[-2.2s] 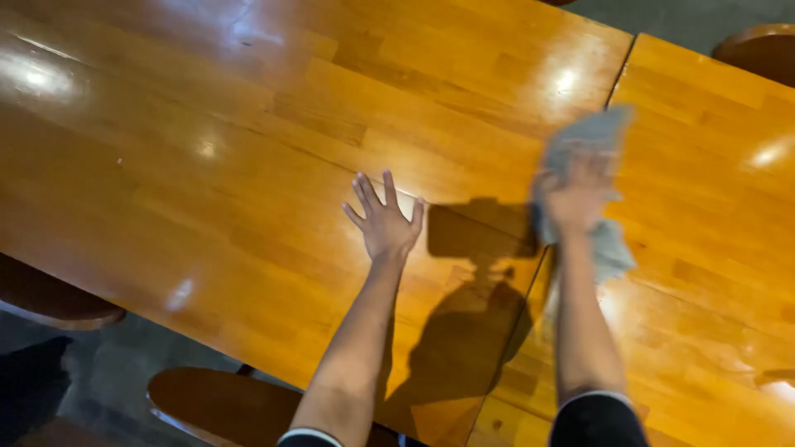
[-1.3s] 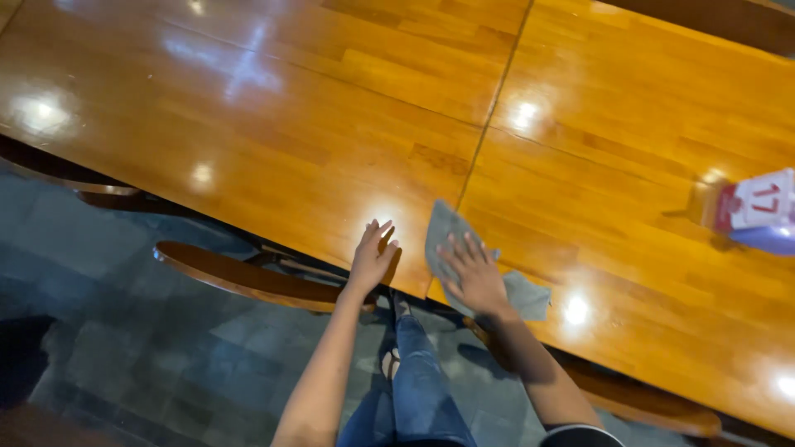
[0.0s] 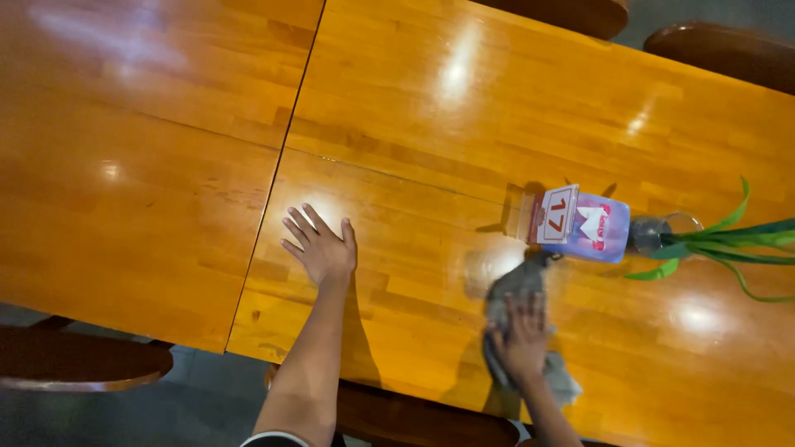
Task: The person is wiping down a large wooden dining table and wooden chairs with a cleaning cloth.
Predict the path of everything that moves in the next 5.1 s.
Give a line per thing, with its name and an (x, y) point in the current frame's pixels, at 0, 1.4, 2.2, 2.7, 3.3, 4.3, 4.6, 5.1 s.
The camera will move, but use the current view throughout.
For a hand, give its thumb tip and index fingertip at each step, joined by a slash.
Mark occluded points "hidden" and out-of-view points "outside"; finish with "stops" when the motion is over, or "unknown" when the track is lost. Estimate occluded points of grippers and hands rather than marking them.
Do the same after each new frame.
gray cleaning cloth: (524, 329) (429, 195) (498, 69) (326, 161) (320, 136) (467, 81) (385, 137) (461, 201)
left hand: (346, 219)/(304, 205) (353, 207)/(312, 193) (355, 199)/(310, 187) (357, 208)/(322, 186) (362, 180)/(331, 173) (341, 176)/(307, 164) (338, 179)/(305, 166) (339, 194)/(307, 180)
right hand: (492, 324)/(509, 294) (401, 207)/(402, 167) (477, 70)/(502, 39) (303, 193)/(285, 160) (308, 156)/(281, 131) (446, 79)/(460, 46) (368, 148)/(360, 108) (436, 199)/(447, 164)

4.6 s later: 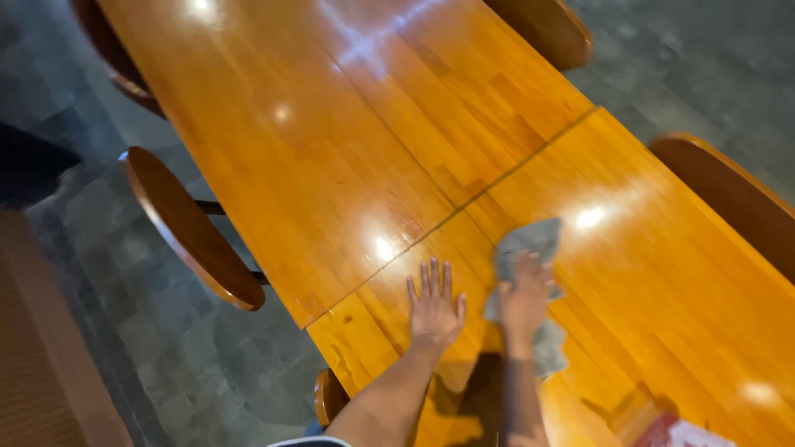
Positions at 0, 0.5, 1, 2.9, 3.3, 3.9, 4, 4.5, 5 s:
gray cleaning cloth: (528, 292) (556, 408) outside outside outside outside outside outside outside
left hand: (463, 295)/(445, 263) (454, 309)/(438, 275) (456, 312)/(441, 276) outside outside outside outside outside outside
right hand: (504, 286)/(525, 253) (532, 383)/(569, 363) outside outside outside outside outside outside outside

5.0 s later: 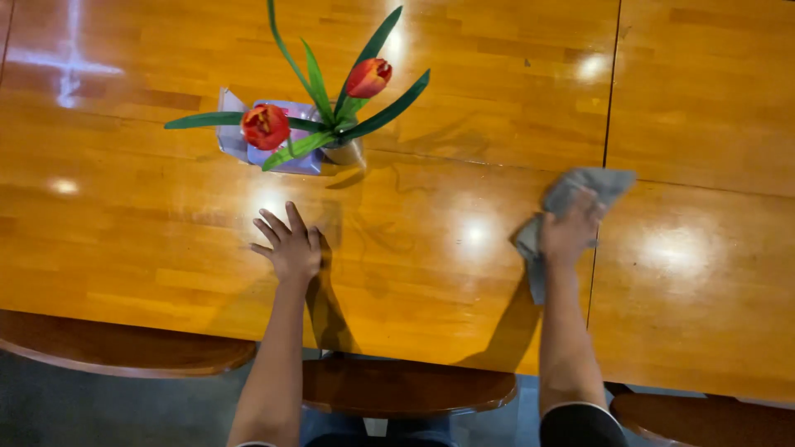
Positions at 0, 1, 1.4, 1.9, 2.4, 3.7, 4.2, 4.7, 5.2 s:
gray cleaning cloth: (565, 221) (448, 181) (584, 111) (423, 144) (484, 11) (554, 210) (376, 259) (527, 283) (505, 302)
left hand: (317, 226)/(292, 202) (408, 193)/(391, 161) (410, 192)/(392, 166) (411, 192)/(389, 166) (414, 180)/(392, 154) (417, 189)/(413, 175) (360, 311)/(326, 263) (356, 311)/(313, 263) (352, 311)/(314, 283)
right hand: (543, 219)/(580, 194) (442, 199)/(442, 155) (560, 103)/(594, 76) (408, 155)/(397, 118) (460, 9)/outside (541, 225)/(553, 190) (360, 271)/(361, 231) (501, 285)/(528, 252) (489, 319)/(498, 279)

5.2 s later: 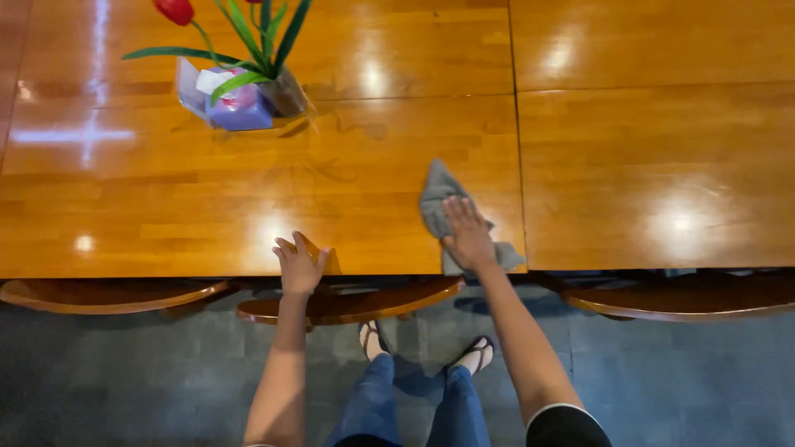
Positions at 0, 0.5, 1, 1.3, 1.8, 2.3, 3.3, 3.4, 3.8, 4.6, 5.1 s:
gray cleaning cloth: (457, 226) (624, 251) (545, 231) (609, 264) (628, 143) (588, 199) (518, 85) (530, 67) (644, 101) (699, 50) (514, 13)
left hand: (329, 254)/(294, 234) (481, 257)/(453, 218) (491, 282)/(461, 231) (489, 248)/(463, 219) (542, 153)/(518, 133) (532, 149)/(517, 126) (521, 137)/(510, 114) (521, 137)/(509, 114) (517, 136)/(504, 113) (514, 140)/(501, 116) (514, 142)/(500, 118)
right hand: (446, 244)/(447, 206) (590, 258)/(623, 233) (539, 237)/(545, 201) (582, 272)/(608, 239) (610, 147)/(629, 113) (572, 204)/(573, 168) (504, 95)/(499, 61) (514, 75)/(513, 40) (618, 88)/(655, 67) (686, 24)/(725, 18) (488, 16)/outside

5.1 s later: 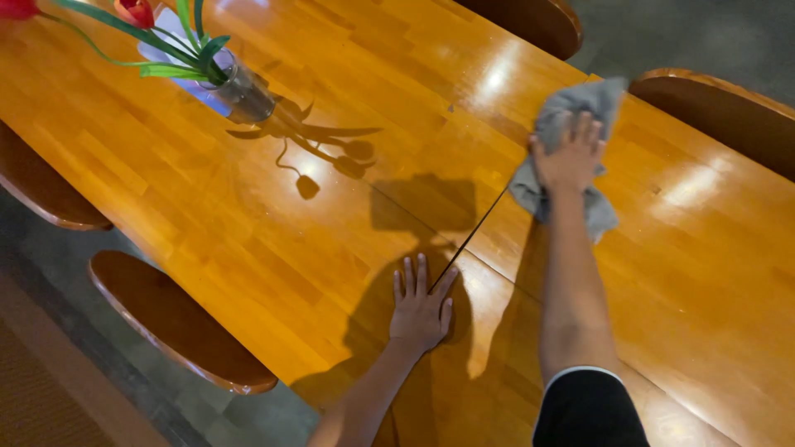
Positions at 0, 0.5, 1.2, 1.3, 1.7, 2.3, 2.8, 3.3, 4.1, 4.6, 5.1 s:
gray cleaning cloth: (568, 155) (653, 344) (458, 357) (413, 384) outside outside (571, 440) outside outside (684, 422) outside
left hand: (449, 299)/(452, 264) (436, 301)/(438, 268) (378, 306)/(390, 274) (356, 315)/(374, 284) (354, 396)/(359, 358) outside/(379, 422) outside (571, 446)/(547, 406) (583, 439)/(562, 403) (576, 434)/(559, 397) (567, 437)/(552, 401)
right hand: (534, 141)/(570, 114) (630, 331)/(681, 314) (422, 354)/(452, 323) (383, 392)/(397, 352) (580, 445)/(618, 425) outside/(590, 446) (535, 429)/(549, 399) outside outside (646, 415)/(673, 385) outside

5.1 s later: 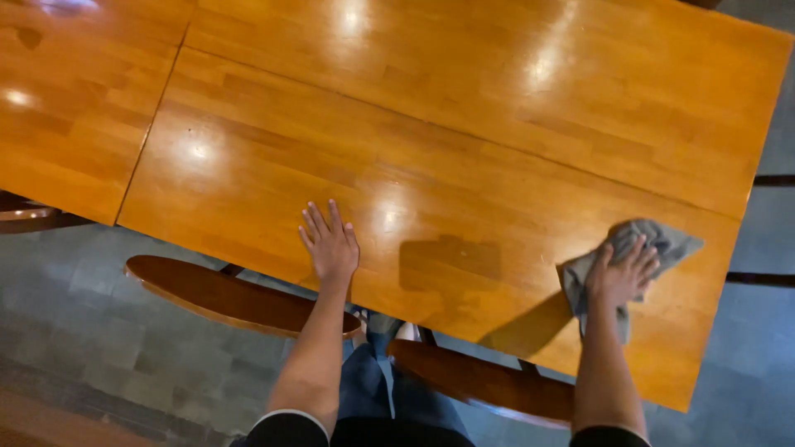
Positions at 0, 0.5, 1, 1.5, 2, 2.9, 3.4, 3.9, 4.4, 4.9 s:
gray cleaning cloth: (621, 267) (500, 321) (472, 256) (607, 309) (686, 338) (654, 129) (681, 139) (528, 130) (659, 71) (664, 55)
left hand: (348, 225)/(330, 201) (350, 229)/(333, 205) (355, 234)/(336, 211) (352, 232)/(330, 210) (352, 239)/(315, 228) (497, 166)/(484, 136) (498, 156)/(485, 123) (498, 154)/(485, 123) (502, 158)/(490, 125) (505, 161)/(493, 128)
right hand: (598, 245)/(638, 236) (480, 337)/(481, 305) (445, 256)/(463, 227) (583, 289)/(625, 277) (686, 298)/(742, 321) (629, 110)/(675, 100) (649, 127)/(692, 98) (511, 137)/(508, 107) (638, 53)/(670, 32) (636, 45)/(661, 16)

